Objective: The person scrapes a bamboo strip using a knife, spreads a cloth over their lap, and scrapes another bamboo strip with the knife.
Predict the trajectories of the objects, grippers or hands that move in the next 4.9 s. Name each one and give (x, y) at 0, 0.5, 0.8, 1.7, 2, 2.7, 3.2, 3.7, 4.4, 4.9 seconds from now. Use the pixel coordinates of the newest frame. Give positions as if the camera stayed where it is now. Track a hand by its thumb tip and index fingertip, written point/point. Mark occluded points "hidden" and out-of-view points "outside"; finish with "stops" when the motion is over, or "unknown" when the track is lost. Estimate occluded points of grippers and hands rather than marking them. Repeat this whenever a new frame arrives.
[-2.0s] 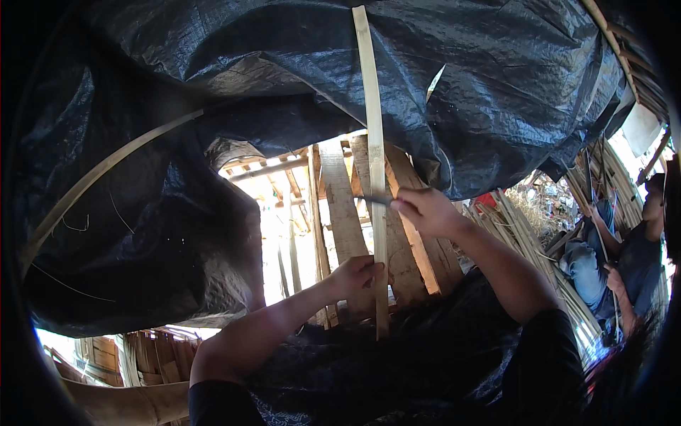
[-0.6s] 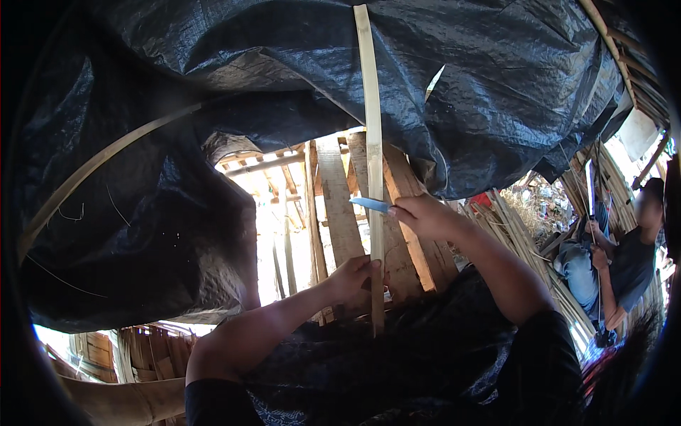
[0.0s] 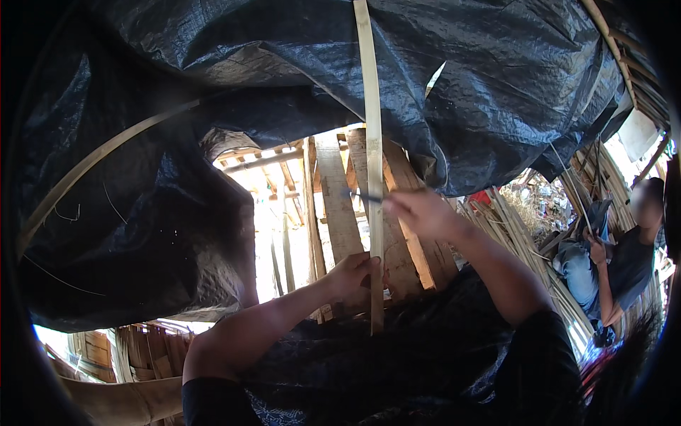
knife with pink handle: (386, 201) (393, 207) (397, 222) (400, 216) (401, 213) (402, 215) (398, 215) (396, 194) (387, 214) (397, 214)
right hand: (387, 211)/(393, 211) (398, 211)/(412, 213) (399, 230)/(410, 222) (401, 226)/(415, 221) (403, 224)/(417, 218) (408, 222)/(422, 220) (400, 223)/(420, 221) (397, 201)/(413, 197) (389, 224)/(406, 218) (399, 222)/(417, 219)

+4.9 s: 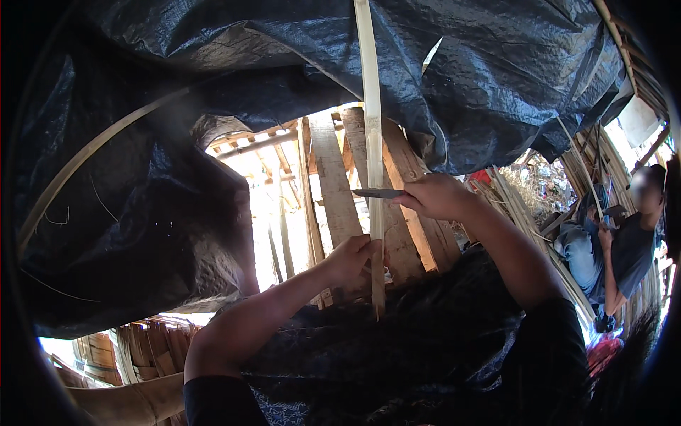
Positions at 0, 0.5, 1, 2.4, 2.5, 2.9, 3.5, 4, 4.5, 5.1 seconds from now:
knife with pink handle: (394, 194) (384, 200) (397, 183) (390, 171) (384, 194) (381, 193) (382, 188) (375, 190) (376, 197) (391, 152)
right hand: (397, 202)/(415, 199) (386, 210)/(402, 206) (396, 199)/(405, 190) (389, 183)/(403, 177) (387, 192)/(400, 184) (385, 204)/(398, 193) (388, 188)/(404, 178) (380, 188)/(398, 179) (379, 206)/(396, 195) (388, 169)/(406, 163)

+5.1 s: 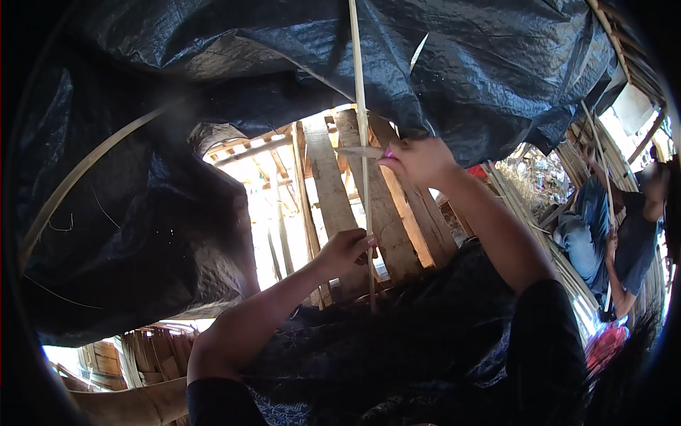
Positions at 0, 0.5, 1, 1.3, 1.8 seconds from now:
knife with pink handle: (382, 153) (382, 149) (380, 147) (377, 173) (386, 142)
right hand: (380, 169)/(397, 163) (382, 164)/(401, 160) (381, 159)/(395, 157) (379, 178)/(396, 169) (393, 158)/(403, 144)

